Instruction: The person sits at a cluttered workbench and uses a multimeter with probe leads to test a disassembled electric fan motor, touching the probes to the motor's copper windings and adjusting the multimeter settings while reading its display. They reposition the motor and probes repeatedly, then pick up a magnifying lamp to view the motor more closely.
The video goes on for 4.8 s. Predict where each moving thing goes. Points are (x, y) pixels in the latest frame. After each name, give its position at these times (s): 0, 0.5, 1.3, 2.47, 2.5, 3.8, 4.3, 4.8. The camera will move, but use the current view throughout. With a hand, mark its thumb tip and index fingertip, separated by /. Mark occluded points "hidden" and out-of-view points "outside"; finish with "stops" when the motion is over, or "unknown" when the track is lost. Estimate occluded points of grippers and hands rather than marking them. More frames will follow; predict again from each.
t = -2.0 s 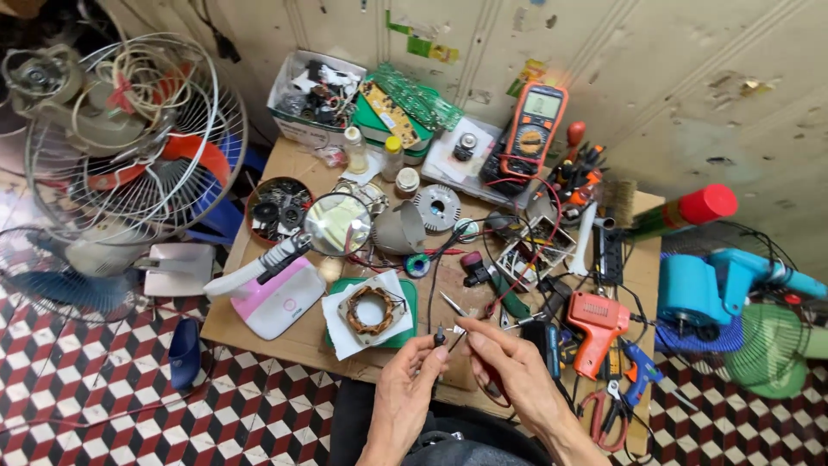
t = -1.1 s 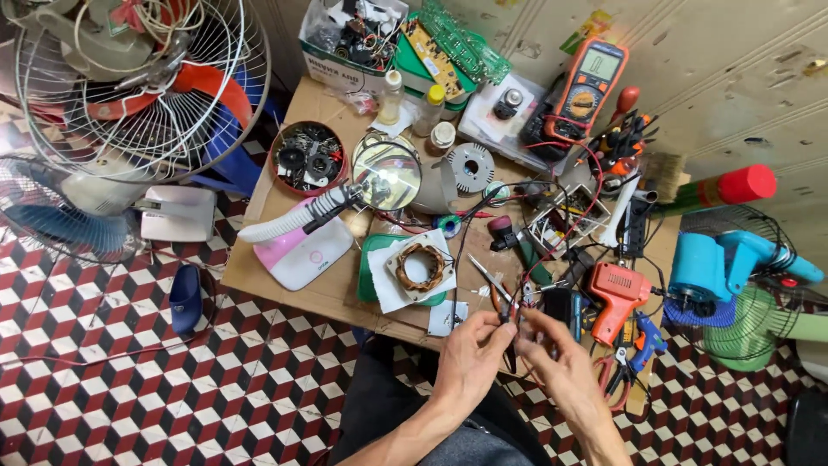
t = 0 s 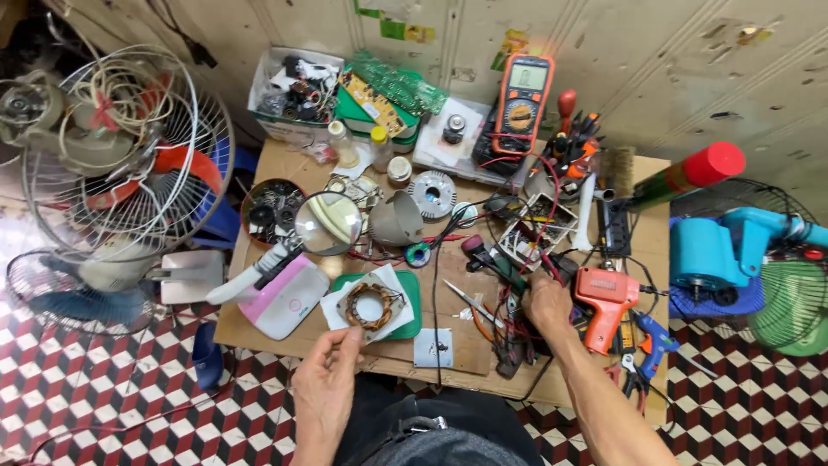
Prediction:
left hand: (351, 338)/(356, 340) (387, 326)/(379, 310) (388, 322)/(376, 307) (382, 314)/(386, 312) (383, 314)/(386, 313) (372, 315)/(378, 317) stops
right hand: (529, 289)/(530, 280) (460, 290)/(458, 282) (403, 304)/(404, 301) (403, 303)/(406, 310) (404, 301)/(406, 309) (497, 277)/(499, 268) (542, 270)/(533, 271) (544, 264)/(552, 258)

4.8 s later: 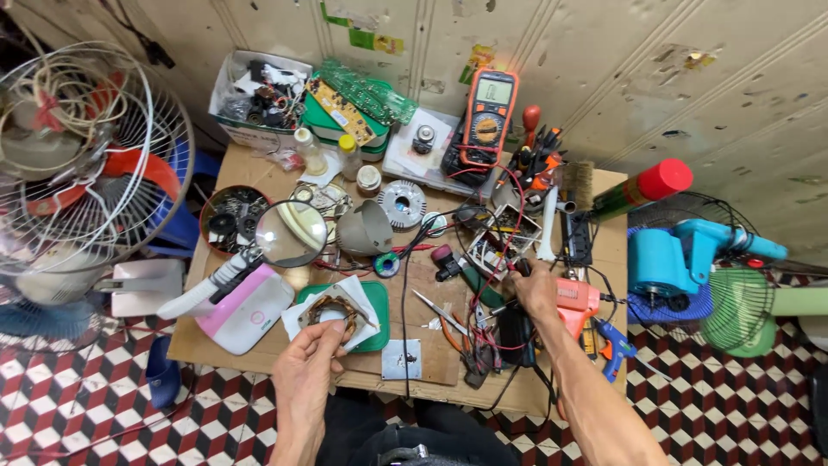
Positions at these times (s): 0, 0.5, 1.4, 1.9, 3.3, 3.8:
red multimeter probe: hidden (545, 260) (368, 337) (364, 341) (385, 353) (384, 351)
black multimeter probe: (523, 267) (558, 262) (392, 350) (392, 358) (413, 363) (412, 362)
right hand: (512, 273)/(520, 267) (537, 271)/(546, 266) (379, 356)/(383, 354) (375, 361)/(376, 347) (398, 341)/(395, 327) (398, 337)/(393, 328)

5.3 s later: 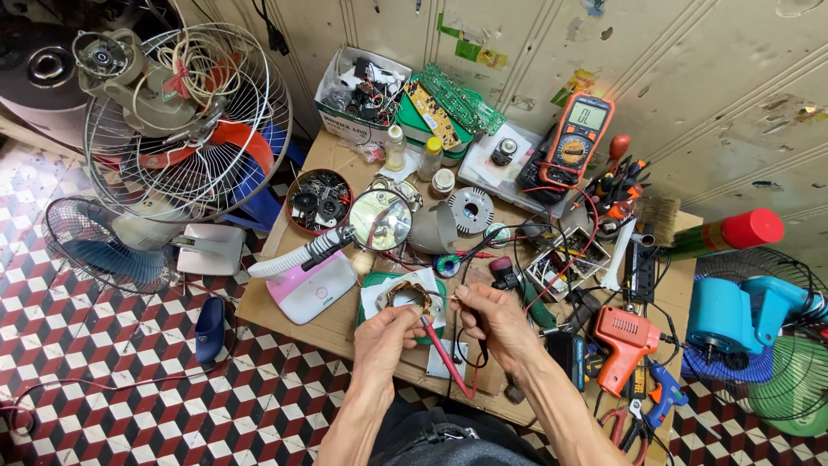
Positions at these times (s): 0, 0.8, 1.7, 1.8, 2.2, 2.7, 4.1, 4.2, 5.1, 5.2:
black multimeter probe: (480, 337) (479, 357) (479, 357) (479, 357) (478, 357) (474, 350) (486, 328) stops
right hand: (461, 289)/(456, 300) (470, 324)/(471, 305) (472, 320)/(467, 309) stops

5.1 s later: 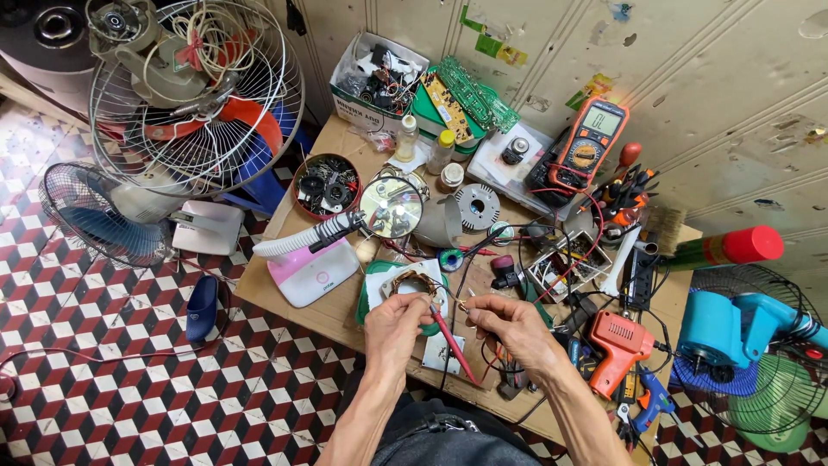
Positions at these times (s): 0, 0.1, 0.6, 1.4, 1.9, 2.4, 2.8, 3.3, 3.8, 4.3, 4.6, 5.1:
red multimeter probe: (452, 342) (452, 342) (451, 340) (384, 344) (388, 351) (404, 335) (405, 338) (398, 296) (397, 293) (394, 299) (394, 302) (397, 309)
black multimeter probe: (489, 326) (489, 326) (493, 349) (475, 340) (487, 339) (481, 327) (481, 321) (492, 332) (491, 331) stops
left hand: (425, 299)/(429, 300) (425, 298)/(428, 300) (424, 299)/(428, 298) (381, 299)/(394, 294) (397, 297)/(405, 290) (410, 280)/(416, 272) (419, 277)/(422, 260) (410, 276)/(418, 267) (421, 282)/(423, 262) (423, 290)/(422, 275) (423, 296)/(421, 281) (427, 294)/(425, 281)

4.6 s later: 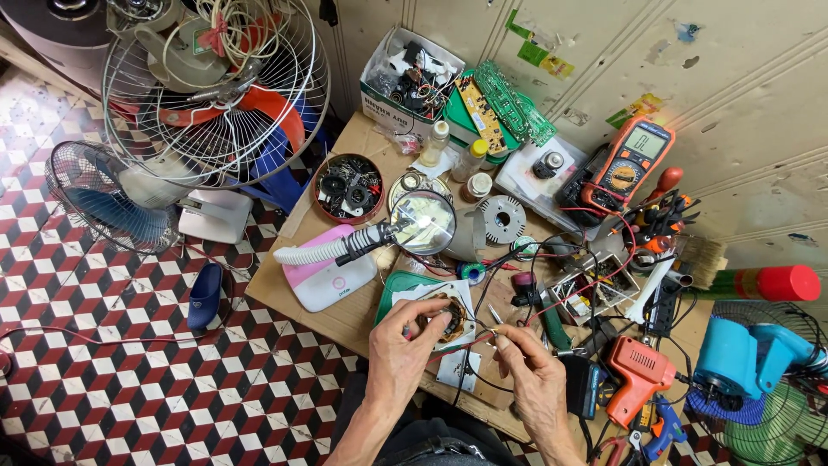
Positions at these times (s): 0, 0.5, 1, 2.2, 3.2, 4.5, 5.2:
red multimeter probe: (415, 325) (418, 333) (392, 332) (408, 329) (412, 327) (420, 315) (419, 318)
left hand: (447, 322)/(445, 305) (451, 320)/(449, 305) (417, 303)/(422, 303) (443, 290)/(447, 286) (447, 298)/(451, 296) (443, 294)/(446, 295) (440, 295)/(445, 297)

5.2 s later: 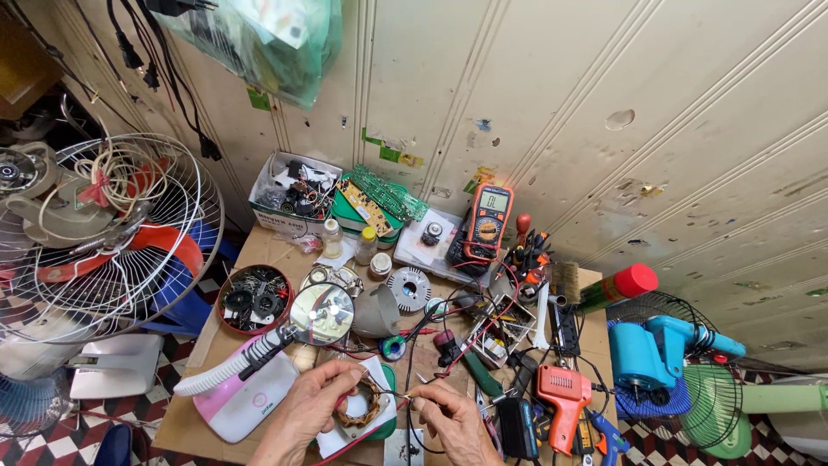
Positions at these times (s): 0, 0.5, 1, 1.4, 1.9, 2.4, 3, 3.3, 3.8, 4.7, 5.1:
red multimeter probe: (342, 404) (343, 400) (345, 400) (345, 400) (346, 398) (342, 399) (353, 386) (365, 382) (371, 382) (352, 397) (350, 391)

